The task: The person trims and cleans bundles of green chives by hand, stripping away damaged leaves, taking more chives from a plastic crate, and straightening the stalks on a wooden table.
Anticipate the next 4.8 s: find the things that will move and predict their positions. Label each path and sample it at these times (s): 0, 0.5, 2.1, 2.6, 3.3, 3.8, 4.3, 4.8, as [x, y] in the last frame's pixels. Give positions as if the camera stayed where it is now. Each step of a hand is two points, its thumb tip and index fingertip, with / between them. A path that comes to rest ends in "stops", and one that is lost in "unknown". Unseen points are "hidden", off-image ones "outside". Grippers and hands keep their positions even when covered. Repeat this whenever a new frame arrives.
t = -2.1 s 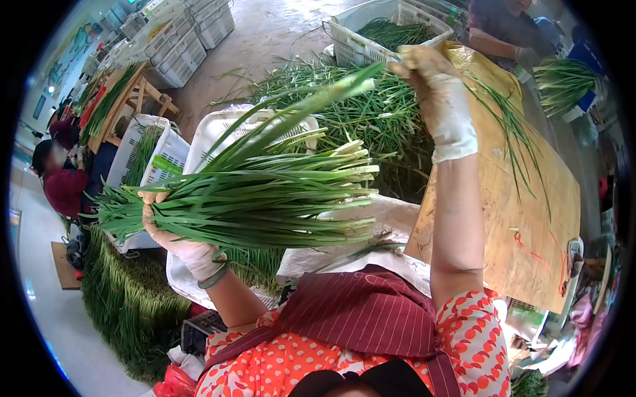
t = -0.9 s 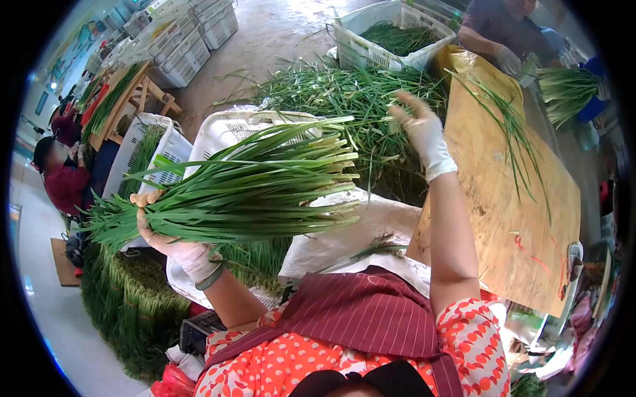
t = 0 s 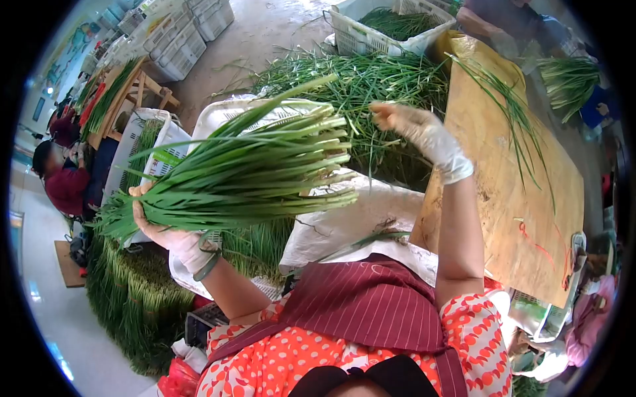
bundle of green chives: [234, 177] [240, 160] [237, 155] [232, 162] [234, 163] [239, 166] stops
left hand: [136, 205]/[134, 190] [141, 194]/[138, 177] [150, 177]/[145, 164] [146, 184]/[140, 172] [143, 190]/[139, 179] [147, 188]/[144, 177] [151, 189]/[147, 178] [152, 192]/[148, 181]
right hand: [390, 124]/[379, 108] [344, 95]/[336, 116] [344, 127]/[340, 122] [428, 101]/[428, 98] [407, 122]/[393, 130] [329, 112]/[326, 105] [403, 89]/[407, 84] [327, 111]/[322, 101]

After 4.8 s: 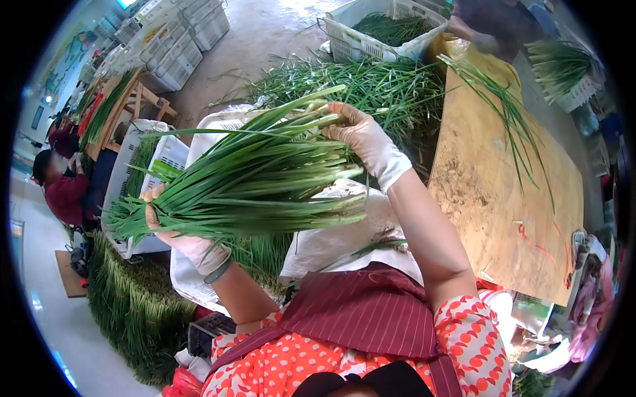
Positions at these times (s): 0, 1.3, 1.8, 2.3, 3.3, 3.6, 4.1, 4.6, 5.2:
bundle of green chives: [240, 181] [238, 181] [237, 173] [241, 147] [238, 154] [235, 152] [236, 148] [241, 147] [245, 147]
left hand: [151, 209]/[147, 198] [142, 221]/[138, 208] [147, 210]/[146, 200] [169, 179]/[163, 167] [162, 166]/[165, 156] [160, 169]/[167, 156] [156, 167]/[160, 152] [154, 169]/[157, 158] [158, 173]/[163, 159]
right hand: [321, 124]/[316, 114] [340, 138]/[333, 130] [406, 96]/[401, 89] [321, 136]/[316, 127] [399, 112]/[406, 85] [300, 143]/[290, 124] [348, 114]/[347, 105] [339, 110]/[332, 110] [349, 124]/[342, 109]

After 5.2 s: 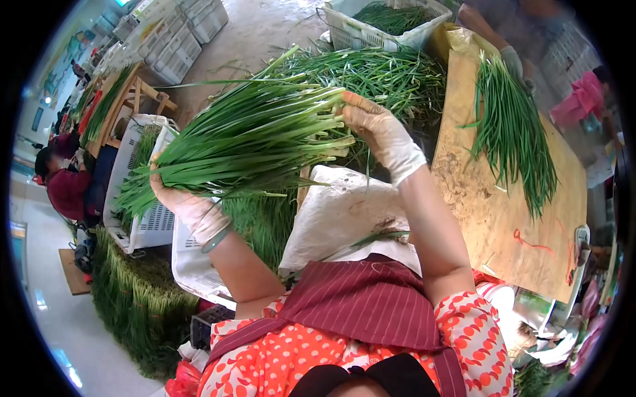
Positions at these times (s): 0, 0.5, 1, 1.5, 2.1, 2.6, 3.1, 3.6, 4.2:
bundle of green chives: [240, 139] [240, 145] [228, 150] [226, 153] [237, 153] [236, 153] [232, 161] [232, 169] [232, 177]
left hand: [154, 168]/[159, 154] [155, 174]/[160, 160] [146, 189]/[149, 173] [142, 193]/[138, 184] [152, 183]/[153, 174] [155, 184]/[154, 175] [151, 196]/[153, 185] [141, 207]/[149, 193] [145, 210]/[144, 197]
right hand: [346, 113]/[339, 98] [329, 118]/[320, 119] [450, 79]/[440, 71] [304, 136]/[297, 126] [369, 91]/[366, 88] [339, 126]/[328, 112] [367, 112]/[360, 108] [314, 107]/[314, 96] [412, 68]/[417, 57]

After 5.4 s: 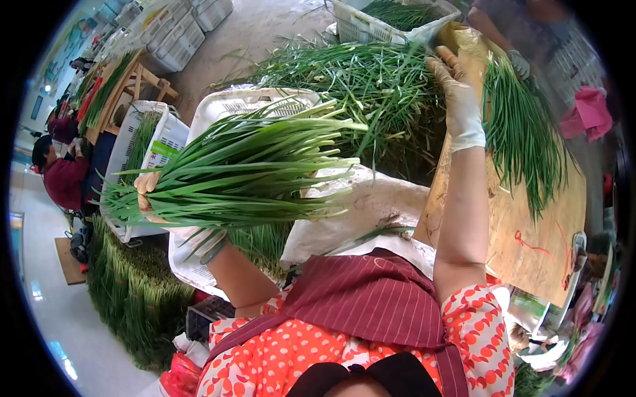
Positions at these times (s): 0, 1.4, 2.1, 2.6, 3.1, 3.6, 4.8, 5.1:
bundle of green chives: [237, 174] [228, 169] [225, 186] [198, 189] [184, 194] [247, 92] [271, 50] [262, 54]
left hand: [144, 205]/[143, 201] [137, 211]/[137, 207] [131, 211]/[129, 221] [122, 232]/[116, 225] [107, 220]/[102, 203] [126, 62]/[142, 46] [165, 25]/[180, 12] [160, 34]/[172, 24]
right hand: [421, 67]/[419, 56] [395, 82]/[392, 79] [325, 120]/[311, 112] [352, 86]/[345, 84] [323, 125]/[315, 124] [396, 66]/[385, 70] [397, 93]/[393, 89] [406, 89]/[404, 85]

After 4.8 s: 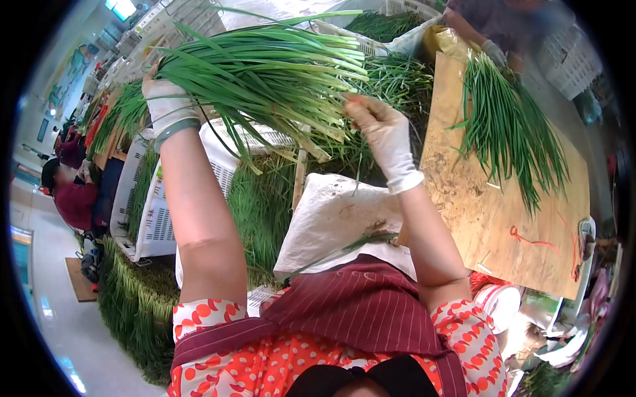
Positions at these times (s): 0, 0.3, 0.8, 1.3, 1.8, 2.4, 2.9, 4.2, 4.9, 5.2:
bundle of green chives: [248, 79] [243, 84] [249, 85] [259, 78] [253, 87] [253, 91] [246, 91] [265, 88] [263, 84] [267, 91]
left hand: [156, 66]/[167, 53] [153, 73]/[162, 63] [168, 67]/[177, 60] [186, 55]/[190, 51] [179, 62]/[184, 63] [180, 65]/[192, 63] [179, 67]/[191, 64] [198, 53]/[207, 55] [192, 56]/[202, 54] [195, 63]/[206, 57]
right hand: [348, 105]/[350, 102] [361, 99]/[360, 96] [303, 116]/[305, 108] [307, 114]/[306, 113] [393, 112]/[389, 111] [334, 138]/[329, 138] [393, 119]/[398, 101] [362, 130]/[362, 130] [346, 109]/[321, 81] [360, 96]/[352, 87]

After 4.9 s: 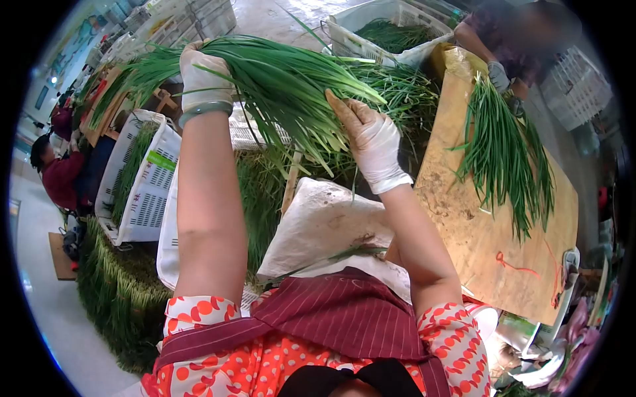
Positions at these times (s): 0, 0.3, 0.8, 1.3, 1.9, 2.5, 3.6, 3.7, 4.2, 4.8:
bundle of green chives: [268, 81] [272, 89] [274, 71] [299, 46] [275, 43] [290, 42] [319, 48] [311, 52] [293, 45] [282, 93]
left hand: [199, 42]/[210, 42] [201, 51]/[213, 45] [213, 51]/[208, 44] [229, 41]/[219, 24] [214, 22]/[200, 12] [220, 5]/outside outside outside outside [168, 38]/[183, 25]
right hand: [353, 121]/[332, 89] [370, 110]/[363, 99] [342, 168]/[342, 150] [316, 145]/[317, 126] [400, 141]/[398, 127] [360, 128]/[350, 126] [325, 114]/[318, 101] [336, 123]/[328, 113] [356, 140]/[359, 121] [407, 105]/[390, 92]

